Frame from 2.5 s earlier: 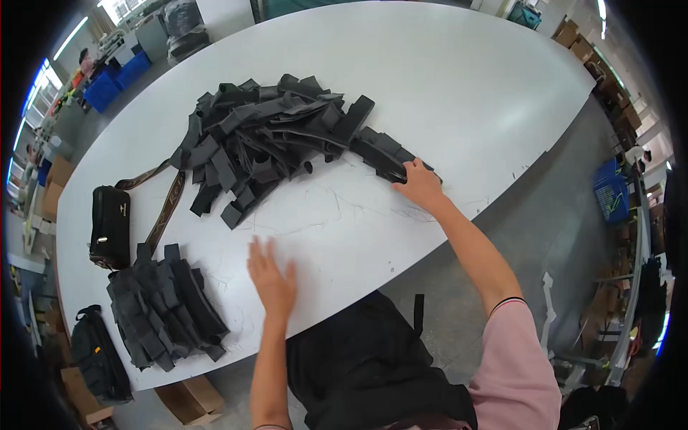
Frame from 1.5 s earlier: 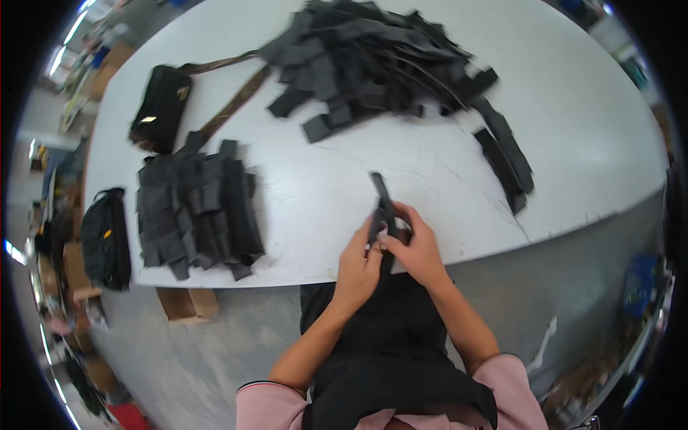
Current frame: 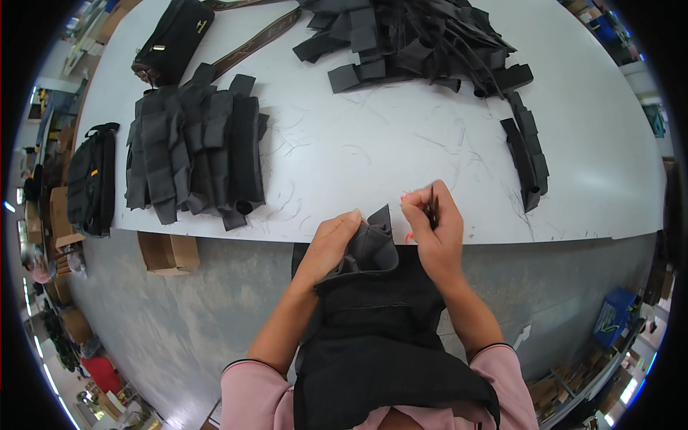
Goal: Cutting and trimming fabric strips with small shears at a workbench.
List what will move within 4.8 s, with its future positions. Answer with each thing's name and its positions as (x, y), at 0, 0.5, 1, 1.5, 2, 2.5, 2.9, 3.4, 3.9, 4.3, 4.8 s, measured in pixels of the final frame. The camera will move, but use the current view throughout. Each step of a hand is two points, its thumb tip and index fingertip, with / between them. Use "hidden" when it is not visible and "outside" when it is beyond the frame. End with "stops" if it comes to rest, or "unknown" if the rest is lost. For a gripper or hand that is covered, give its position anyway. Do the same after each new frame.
dark grey sewn fabric strip: (368, 250) (366, 247) (367, 249) (362, 258) (353, 273) (350, 277) (354, 280) (352, 280) (387, 247) (368, 218) (361, 212)
small black thread snips with orange loop: (432, 210) (390, 245) (394, 251) (395, 245) (387, 258) (387, 265) (388, 257) (386, 267) (412, 290) (417, 253) (393, 257)
left hand: (356, 211)/(366, 234) (353, 210)/(361, 231) (352, 211)/(360, 234) (357, 215)/(363, 240) (364, 228)/(366, 253) (368, 230)/(373, 255) (370, 234)/(379, 253) (373, 232)/(375, 256) (377, 240)/(375, 226) (376, 260)/(369, 224) (375, 250)/(361, 214)
right hand: (396, 215)/(401, 201) (397, 252)/(384, 227) (397, 256)/(391, 231) (398, 254)/(389, 234) (396, 258)/(385, 255) (399, 266)/(387, 255) (396, 265)/(384, 261) (396, 268)/(385, 260) (409, 274)/(398, 263) (410, 264)/(407, 240) (405, 266)/(399, 247)

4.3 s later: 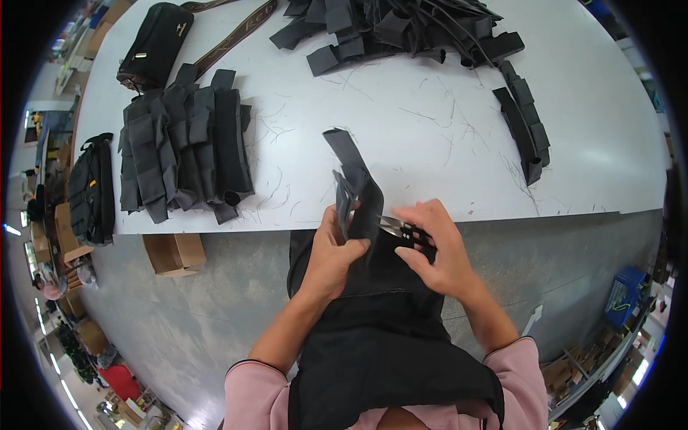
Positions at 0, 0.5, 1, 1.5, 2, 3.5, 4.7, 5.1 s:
dark grey sewn fabric strip: (358, 199) (350, 194) (352, 195) (354, 195) (339, 198) (341, 192) (349, 194) (355, 197)
small black thread snips with orange loop: (411, 233) (385, 238) (391, 243) (394, 239) (420, 213) (381, 260) (411, 231) (406, 229)
left hand: (368, 243)/(360, 205) (367, 233)/(351, 196) (367, 231)/(354, 198) (368, 233)/(357, 199) (342, 204)/(352, 195) (315, 188)/(354, 184) (323, 197)/(358, 192) (332, 200)/(363, 201)
right hand: (404, 245)/(398, 220) (399, 248)/(390, 228) (397, 250)/(390, 231) (398, 249)/(392, 227) (405, 221)/(404, 195) (377, 264)/(379, 248) (404, 237)/(410, 221) (400, 232)/(405, 218)

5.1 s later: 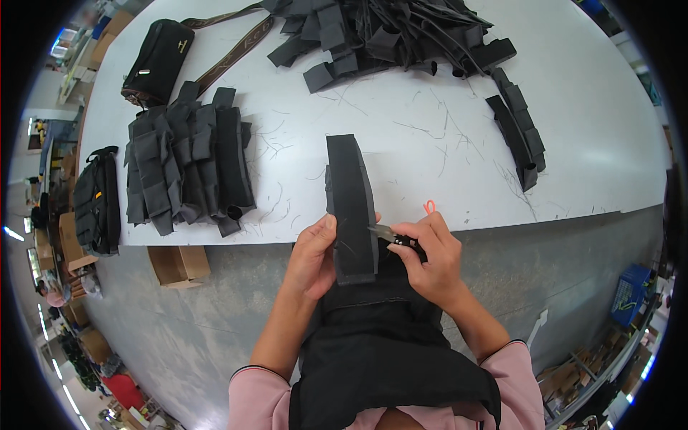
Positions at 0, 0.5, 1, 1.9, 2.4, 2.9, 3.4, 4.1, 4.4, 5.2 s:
dark grey sewn fabric strip: (351, 210) (352, 209) (358, 208) (359, 206) (363, 216) (365, 219) (354, 208) (364, 211) (357, 234) (356, 236)
small black thread snips with orange loop: (401, 240) (403, 242) (376, 247) (392, 243) (381, 253) (371, 257) (396, 251) (407, 246) (389, 256) (407, 236)
left hand: (329, 213)/(359, 213) (331, 214)/(360, 216) (327, 218)/(369, 220) (339, 217)/(356, 211) (351, 232)/(380, 215) (355, 238)/(381, 220) (334, 214)/(355, 211) (348, 226)/(349, 210) (361, 235)/(367, 215) (363, 236)/(371, 237)
right hand: (395, 243)/(399, 229) (398, 245)/(402, 231) (374, 249)/(372, 234) (374, 239)/(385, 239) (376, 255)/(378, 237) (364, 262)/(366, 244) (389, 258)/(389, 240) (393, 249)/(398, 235) (364, 265)/(371, 261) (402, 238)/(402, 224)

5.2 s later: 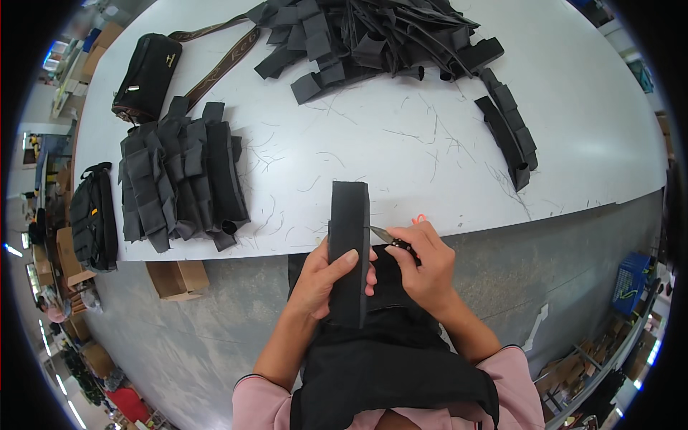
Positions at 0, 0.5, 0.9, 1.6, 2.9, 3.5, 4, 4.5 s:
dark grey sewn fabric strip: (349, 247) (358, 252) (360, 258) (360, 262) (336, 238) (360, 270) (360, 241) (355, 263)
small black thread snips with orange loop: (400, 244) (390, 249) (405, 233) (399, 224) (409, 231) (402, 236) (401, 223) (408, 211)
left hand: (356, 247)/(365, 247) (370, 254)/(368, 233) (368, 255)/(373, 236) (351, 227)/(375, 215) (364, 240)/(359, 209) (361, 231)/(381, 220) (376, 247)/(358, 203) (367, 248)/(368, 236)
right hand: (395, 247)/(395, 233) (387, 252)/(387, 235) (393, 238)/(398, 223) (390, 230)/(394, 214) (403, 232)/(412, 223) (393, 236)/(402, 222) (385, 227)/(391, 213) (393, 217)/(398, 210)

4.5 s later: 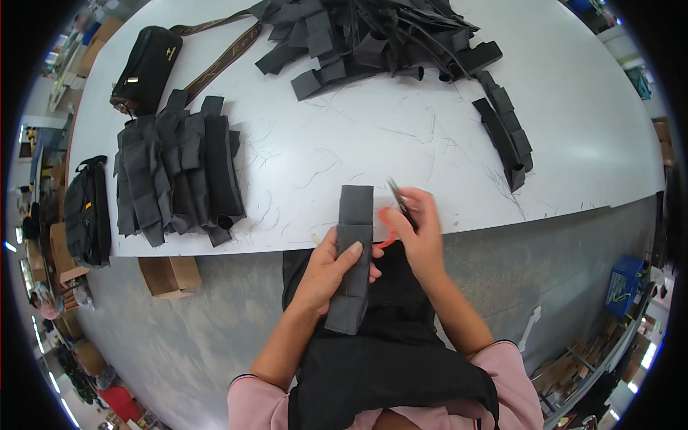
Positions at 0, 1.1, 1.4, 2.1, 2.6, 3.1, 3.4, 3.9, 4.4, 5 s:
dark grey sewn fabric strip: (351, 259) (360, 260) (360, 262) (361, 262) (366, 262) (361, 252) (360, 251) (359, 252) (363, 253) (367, 252)
small black thread snips with orange loop: (404, 207) (388, 242) (386, 245) (394, 251) (389, 264) (409, 230) (403, 235) (401, 236) (386, 241) (395, 228)
left hand: (363, 244)/(364, 233) (350, 239)/(363, 220) (351, 244)/(363, 222) (353, 243)/(367, 227) (364, 246)/(368, 242) (367, 254)/(366, 238) (364, 255)/(366, 239) (362, 255)/(366, 240) (368, 262)/(368, 236) (369, 258)/(371, 237)
right hand: (390, 213)/(394, 207) (390, 245)/(388, 229) (388, 247)/(383, 231) (390, 250)/(393, 235) (378, 263)/(384, 249) (398, 237)/(405, 221) (398, 238)/(404, 223) (400, 240)/(403, 225) (387, 240)/(384, 225) (390, 230)/(392, 217)

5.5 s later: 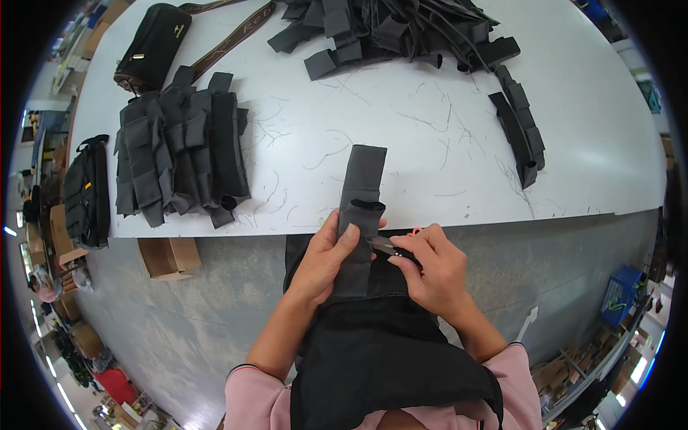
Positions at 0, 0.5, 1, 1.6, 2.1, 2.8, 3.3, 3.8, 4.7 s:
dark grey sewn fabric strip: (359, 220) (361, 225) (365, 243) (363, 253) (367, 249) (357, 231) (341, 208) (343, 196) (345, 194)
small black thread snips with orange loop: (397, 250) (404, 247) (398, 251) (384, 258) (393, 254) (392, 248) (386, 238) (391, 270) (388, 271)
left hand: (358, 222)/(368, 212) (355, 224)/(369, 217) (365, 247)/(373, 243) (374, 263)/(380, 249) (371, 259)/(376, 249) (348, 221)/(368, 229) (336, 204)/(352, 204) (336, 185)/(352, 188) (337, 181)/(352, 189)
right hand: (398, 257)/(400, 240) (396, 252)/(402, 240) (392, 252)/(394, 239) (387, 266)/(381, 249) (387, 265)/(385, 245) (386, 253)/(386, 237) (391, 247)/(391, 234) (393, 276)/(392, 261) (391, 278)/(388, 264)

